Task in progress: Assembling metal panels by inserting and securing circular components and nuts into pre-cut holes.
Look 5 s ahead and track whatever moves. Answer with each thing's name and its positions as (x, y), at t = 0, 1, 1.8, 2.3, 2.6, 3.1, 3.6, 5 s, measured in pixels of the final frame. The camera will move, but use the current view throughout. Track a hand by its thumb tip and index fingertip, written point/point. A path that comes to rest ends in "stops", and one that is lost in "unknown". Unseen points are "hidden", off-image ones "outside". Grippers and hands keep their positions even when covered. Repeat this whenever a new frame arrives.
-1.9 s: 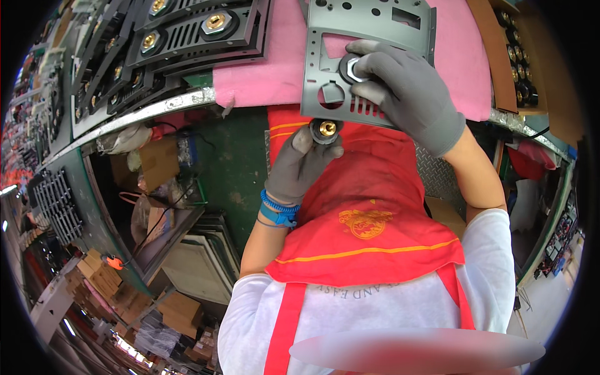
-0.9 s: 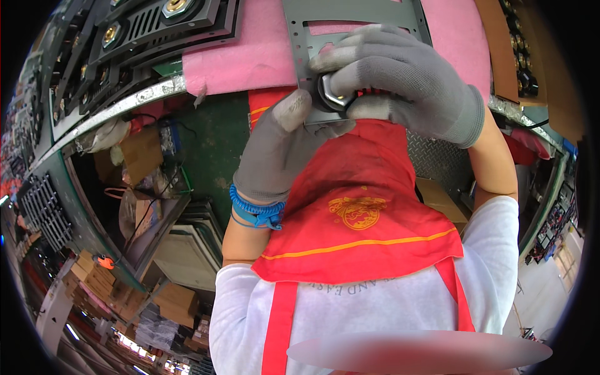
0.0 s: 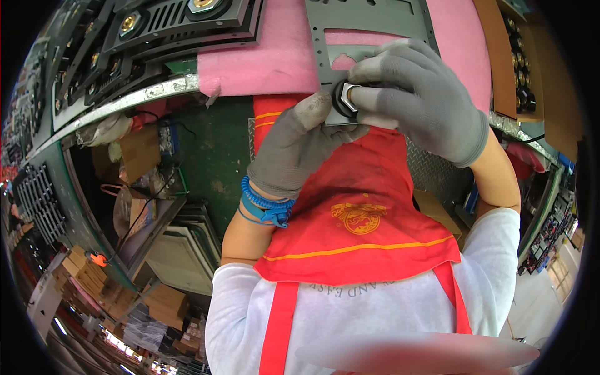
grey metal panel: (372, 39) (371, 38) (366, 32) (369, 37) (386, 31) (386, 31) (386, 31) (379, 44)
black and brass socket: (351, 97) (361, 97) (331, 83) (337, 96) (360, 97) (360, 97) (360, 97) (318, 99)
hex nut with black ring: (349, 97) (358, 97) (328, 83) (335, 96) (357, 96) (357, 96) (357, 96) (316, 99)
black and brass socket: hidden hidden hidden hidden (488, 66) (401, 108) hidden (392, 113)
hex nut with black ring: hidden hidden hidden hidden (486, 70) (416, 99) hidden (390, 37)
left hand: (302, 97)/(349, 91) (317, 100)/(359, 95) (291, 81)/(332, 76) (312, 95)/(309, 105) (380, 143)/(375, 114) (411, 148)/(387, 110) (348, 139)/(373, 114) (358, 112)/(383, 110)
right hand: (379, 116)/(361, 92) (381, 114)/(388, 84) (436, 42)/(439, 6) (504, 59)/(510, 53) (531, 90)/(460, 28) (429, 113)/(413, 74) (413, 183)/(404, 186) (394, 60)/(398, 43)

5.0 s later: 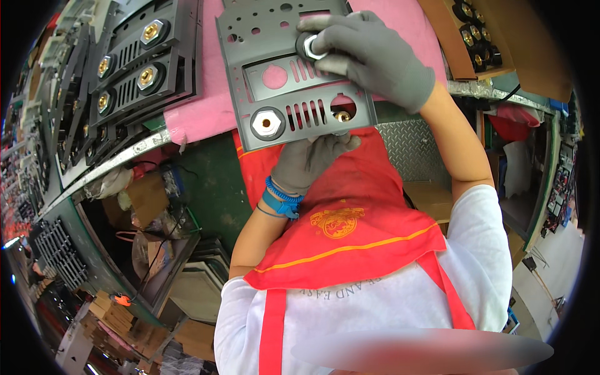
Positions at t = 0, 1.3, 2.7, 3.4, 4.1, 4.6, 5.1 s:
grey metal panel: (295, 58) (295, 54) (325, 52) (150, 44) (138, 21) stops
grey metal panel: (289, 67) (289, 67) (289, 67) (289, 67) (299, 30) (311, 62) (305, 62)
black and brass socket: (267, 123) (267, 111) (283, 103) (83, 106) (90, 92) stops
hex nut with black ring: (267, 123) (268, 112) (284, 104) (84, 107) (90, 92) stops
black and brass socket: (342, 115) (350, 109) (369, 105) (272, 73) (136, 61) stops
hex nut with black ring: (312, 46) (346, 108) (368, 106) (271, 73) (137, 61) stops
left hand: (309, 124)/(333, 115) (311, 100)/(339, 100) (323, 94)/(351, 101) (80, 146)/(154, 100) (332, 91)/(334, 76) (329, 137)/(330, 117) (343, 123)/(319, 91)
right hand: (323, 66)/(320, 48) (363, 124)/(356, 105) (397, 116)/(412, 102) (147, 117)/(116, 78) outside outside (358, 89)/(319, 65)

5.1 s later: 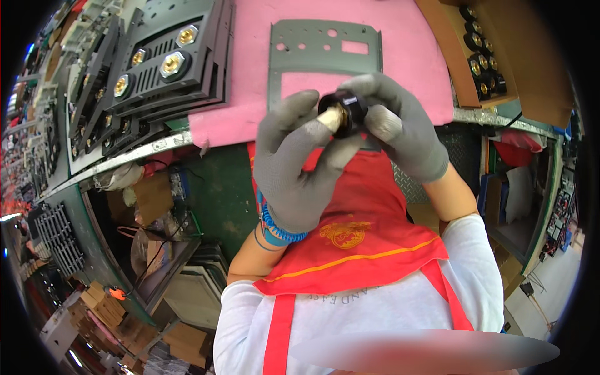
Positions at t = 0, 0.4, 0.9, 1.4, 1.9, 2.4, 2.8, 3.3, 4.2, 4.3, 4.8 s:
grey metal panel: (324, 77) (324, 77) (324, 77) (324, 77) (324, 77) (325, 112) (325, 108) (335, 85) (354, 84) (349, 81) (342, 87)
black and brass socket: (337, 114) (317, 147) (305, 153) (294, 159) (287, 169) (319, 163) (319, 156) hidden hidden hidden (315, 141)
hex nut with black ring: (351, 111) (330, 140) (313, 151) (298, 161) (317, 128) (338, 137) (337, 133) (303, 150) (311, 145) (312, 145) (316, 142)
left hand: (356, 143)/(338, 114) (341, 180)/(311, 152) (317, 177)/(333, 142) (250, 169)/(305, 136) (263, 174)/(298, 160) (287, 166)/(322, 154) (290, 158)/(323, 148) (258, 156)/(288, 133) (274, 141)/(304, 125) (271, 142)/(301, 125) (291, 144)/(320, 132)
right hand: (371, 114)/(339, 90) (341, 151)/(327, 120) (338, 208)/(320, 206) (348, 94)/(344, 57) (321, 154)/(323, 134) (355, 153)/(348, 137) (355, 149)/(349, 133) (304, 160)/(295, 149) (308, 148)/(308, 134) (311, 152)/(308, 138) (329, 155)/(320, 140)

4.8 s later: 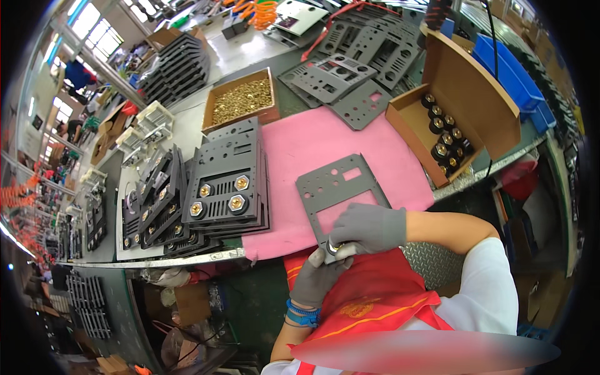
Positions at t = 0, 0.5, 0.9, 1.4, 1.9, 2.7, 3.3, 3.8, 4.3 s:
grey metal panel: (345, 206) (344, 201) (346, 204) (340, 206) (342, 201) (343, 191) stops
black and brass socket: (333, 247) (334, 244) (334, 242) (330, 244) (327, 237) (323, 222) stops
hex nut with black ring: (333, 247) (333, 244) (332, 244) (329, 248) (327, 237) (323, 222) stops
black and brass socket: hidden hidden hidden hidden hidden (402, 132) (336, 228) (329, 252) (334, 246)
hex nut with black ring: hidden hidden hidden hidden hidden (402, 135) (343, 224) (330, 252) (336, 245)
left hand: (316, 252)/(337, 241) (316, 247)/(335, 237) (313, 246)/(333, 239) (308, 248)/(327, 240) (308, 237)/(318, 242) (327, 231)/(321, 231) (346, 242)/(330, 230) (309, 262)/(331, 239) (313, 248)/(341, 237)
right hand: (344, 255)/(336, 246) (344, 252)/(341, 243) (341, 246)/(347, 235) (340, 247)/(334, 242) (383, 169)/(376, 148) (424, 141)/(397, 126) (354, 231)/(344, 215) (358, 214)/(353, 199) (347, 259)/(345, 250)

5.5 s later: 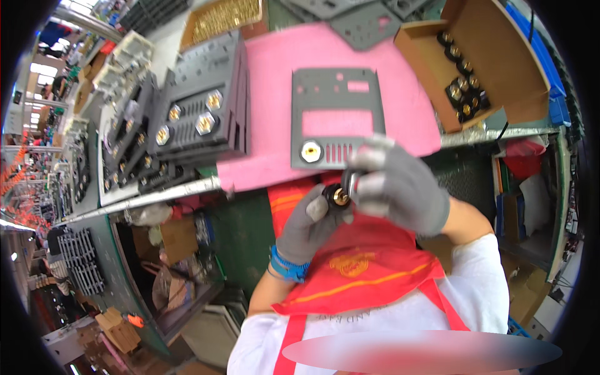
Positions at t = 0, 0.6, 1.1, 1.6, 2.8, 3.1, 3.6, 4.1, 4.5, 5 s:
grey metal panel: (337, 119) (350, 130) (357, 138) (355, 132) (356, 127) (355, 132) (354, 133) (359, 132) (286, 102) (186, 88)
black and brass socket: (311, 151) (312, 147) (316, 157) (321, 152) (322, 153) (320, 153) (318, 154) (323, 152) (253, 132) (163, 109)
hex nut with black ring: (311, 151) (312, 148) (316, 157) (321, 153) (322, 154) (320, 154) (318, 154) (323, 153) (253, 133) (163, 109)
black and brass socket: (338, 196) (355, 183) (367, 184) (377, 171) (378, 170) (377, 173) (375, 175) (377, 173) (338, 151) hidden
hex nut with black ring: (352, 185) (354, 136) (359, 155) (374, 171) (376, 170) (375, 174) (374, 176) (375, 172) (338, 151) hidden
left hand: (321, 199)/(346, 192) (332, 181)/(355, 177) (346, 188)/(362, 180) (352, 155)/(369, 168) (353, 155)/(372, 164) (353, 157)/(371, 172) (347, 155)/(368, 164) (351, 156)/(375, 165) (326, 162)/(321, 128) (201, 139)/(178, 127)
right hand: (358, 205)/(361, 184) (360, 151)/(362, 141) (370, 171)/(369, 160) (388, 183)/(380, 169) (391, 175)/(377, 164) (399, 171)/(377, 170) (400, 148)/(382, 145) (390, 187)/(371, 167) (333, 188)/(304, 105) (193, 116)/(184, 99)

